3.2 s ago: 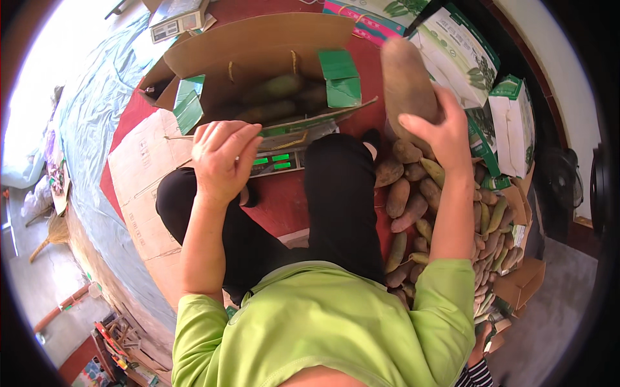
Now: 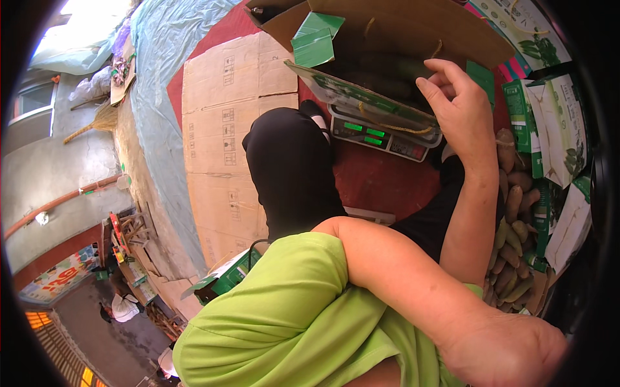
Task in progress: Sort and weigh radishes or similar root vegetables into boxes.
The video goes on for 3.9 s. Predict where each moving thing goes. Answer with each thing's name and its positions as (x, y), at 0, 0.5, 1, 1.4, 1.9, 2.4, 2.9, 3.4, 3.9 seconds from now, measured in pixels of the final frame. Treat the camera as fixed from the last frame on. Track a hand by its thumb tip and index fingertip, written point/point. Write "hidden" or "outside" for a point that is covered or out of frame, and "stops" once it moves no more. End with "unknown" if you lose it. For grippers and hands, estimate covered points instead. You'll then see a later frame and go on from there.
brown radish: (486, 239) (486, 239) (486, 239) (486, 239) (486, 239) (486, 239) (486, 239) (483, 232) (486, 224)
right hand: (421, 82)/(430, 68) (496, 99)/(503, 87) (519, 203)/(521, 196) (424, 235)/(427, 233) (424, 250)/(421, 250) (464, 254)/(475, 257) (472, 247)/(489, 250) (467, 237)/(481, 244) (479, 233)/(479, 229)

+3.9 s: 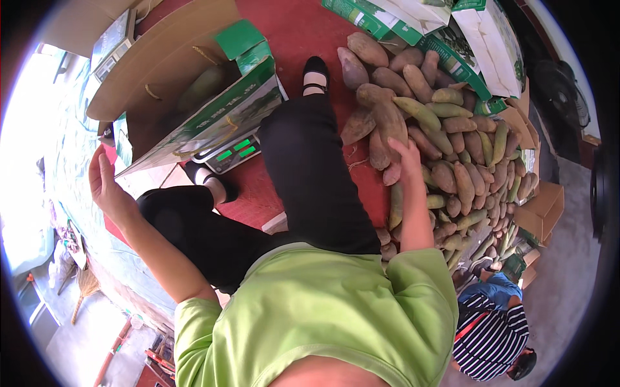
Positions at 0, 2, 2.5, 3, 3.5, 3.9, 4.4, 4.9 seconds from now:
brown radish: (389, 126) hidden hidden hidden hidden hidden hidden (229, 82)
purplish radish: (391, 174) (398, 155) (402, 160) (366, 169) (346, 163) stops
yellow-green radish: (433, 200) (433, 200) (433, 200) (433, 200) (433, 200) (433, 200) (438, 200) (419, 173)
right hand: (392, 139)/(394, 134) (387, 161)/(406, 168) (392, 162)/(403, 168) (356, 174)/(369, 172) (362, 181)/(370, 176) (417, 201)/(423, 197) (423, 198)/(425, 198) (431, 169)/(433, 169)

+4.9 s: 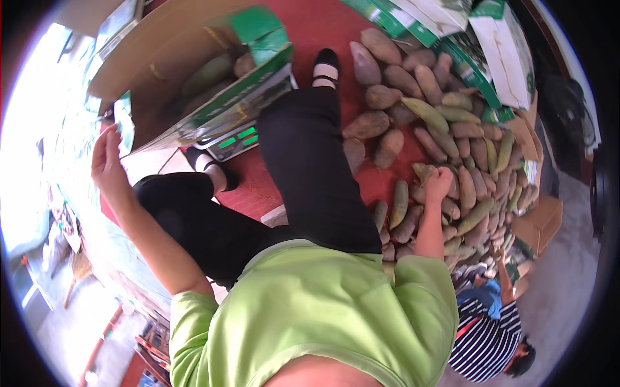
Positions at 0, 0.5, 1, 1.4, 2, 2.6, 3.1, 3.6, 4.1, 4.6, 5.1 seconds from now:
yellow-green radish: (424, 174) (420, 106) hidden hidden hidden (199, 92) stops
slender dark green radish: (399, 203) (399, 203) (399, 203) (399, 203) (399, 203) (399, 203) (392, 216) (405, 189) (390, 171) (390, 171) (398, 167)
left hand: (111, 134)/(113, 127) (115, 129)/(117, 122) (114, 130)/(116, 123) (110, 131)/(111, 123) (105, 130)/(108, 123) (108, 132)/(111, 125) (107, 129)/(109, 123) (97, 135)/(101, 127) (95, 143)/(98, 134) (97, 143)/(101, 134) (84, 148)/(90, 138)
right hand: (436, 170)/(439, 171) (459, 100)/(455, 99) outside (365, 109)/(363, 107) (388, 188)/(395, 178) (391, 192)/(394, 178) (390, 193)/(394, 185) (408, 184)/(420, 172) (402, 163)/(414, 148) (395, 165)/(404, 153) (377, 82)/(375, 73)

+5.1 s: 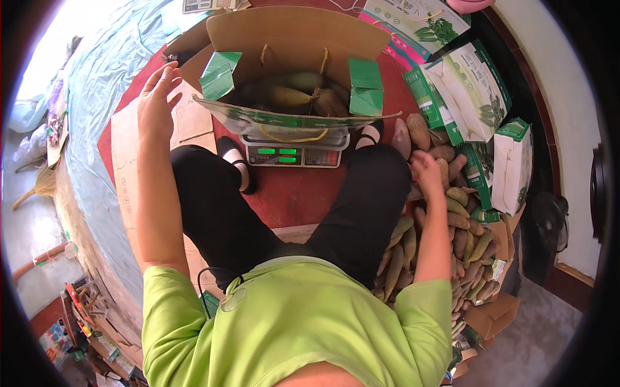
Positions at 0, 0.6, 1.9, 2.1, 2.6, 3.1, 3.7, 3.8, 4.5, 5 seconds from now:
open green and white gift box: (294, 82) (293, 82) (234, 81) (178, 111) (158, 212) (122, 186) stops
brown radish: (329, 102) (329, 102) (273, 87) (216, 105) hidden hidden hidden hidden hidden hidden
yellow-green radish: (284, 96) (284, 96) (234, 99) (187, 125) (166, 220) hidden hidden hidden hidden hidden
left hand: (165, 69)/(172, 65) (202, 67)/(209, 80) (138, 116)/(160, 112) (109, 165)/(127, 159) (125, 252)/(136, 248) (97, 237)/(97, 234) (287, 90)/(299, 72) (302, 105)/(312, 89) (304, 121)/(310, 108) (309, 130)/(316, 116)
right hand: (410, 160)/(411, 152) (372, 91)/(369, 90) (320, 56)/(312, 50) (239, 68)/(232, 66) (182, 151)/(174, 149) (288, 94)/(283, 88) (331, 98)/(330, 87) (344, 95)/(343, 84) (481, 123)/(482, 119) (506, 151)/(509, 146)

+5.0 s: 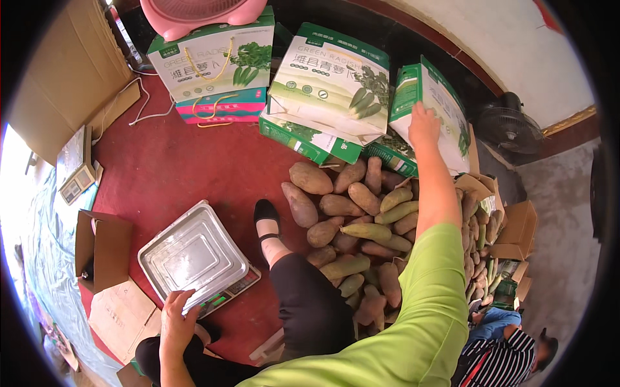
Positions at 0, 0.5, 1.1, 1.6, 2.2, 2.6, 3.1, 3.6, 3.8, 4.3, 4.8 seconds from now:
green and white gift box with yellow handles: hidden hidden (407, 281) (407, 281) (407, 281) (402, 277) (400, 300) outside hidden (147, 295) (153, 276)
white and green radish gift box: (433, 111) (423, 117) (426, 117) (421, 118) (429, 136) stops
left hand: (196, 310)/(192, 293) (194, 319)/(189, 302) (200, 312)/(197, 296) (196, 318)/(193, 301) (196, 322)/(194, 305) (191, 324)/(189, 308) (189, 325)/(184, 310) (171, 327)/(162, 313) (166, 327)/(157, 313) (164, 327)/(157, 314) (196, 336)/(188, 319)
right hand: (416, 120)/(416, 110) (426, 204)/(433, 194) (394, 127)/(392, 120) (429, 151)/(435, 139) (413, 211)/(419, 200) (454, 241)/(464, 240) (456, 246)/(461, 249) (438, 245)/(453, 236) (223, 271)/(238, 252) (152, 302)/(150, 295) (312, 170)/(315, 166)

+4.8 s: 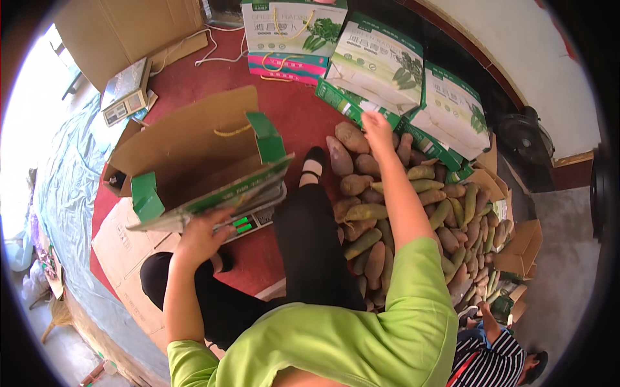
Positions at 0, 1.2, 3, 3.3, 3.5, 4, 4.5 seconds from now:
green and white gift box with yellow handles: (205, 164) (193, 180) (196, 182) (195, 185) (194, 185) (195, 185) (188, 194)
large green radish gift box: (378, 66) (382, 57) (410, 66) (382, 59) (374, 63) stops
left hand: (228, 227)/(226, 209) (247, 241)/(250, 220) (245, 240)/(248, 216) (246, 238)/(251, 216) (247, 237)/(251, 217) (245, 237)/(250, 216) (232, 246)/(236, 230)
right hand: (362, 115)/(364, 115) (391, 89)/(408, 83) (452, 96)/(444, 93) (402, 82)/(407, 82) (383, 85)/(389, 86) (413, 108)/(417, 107) (484, 149)/(494, 162)

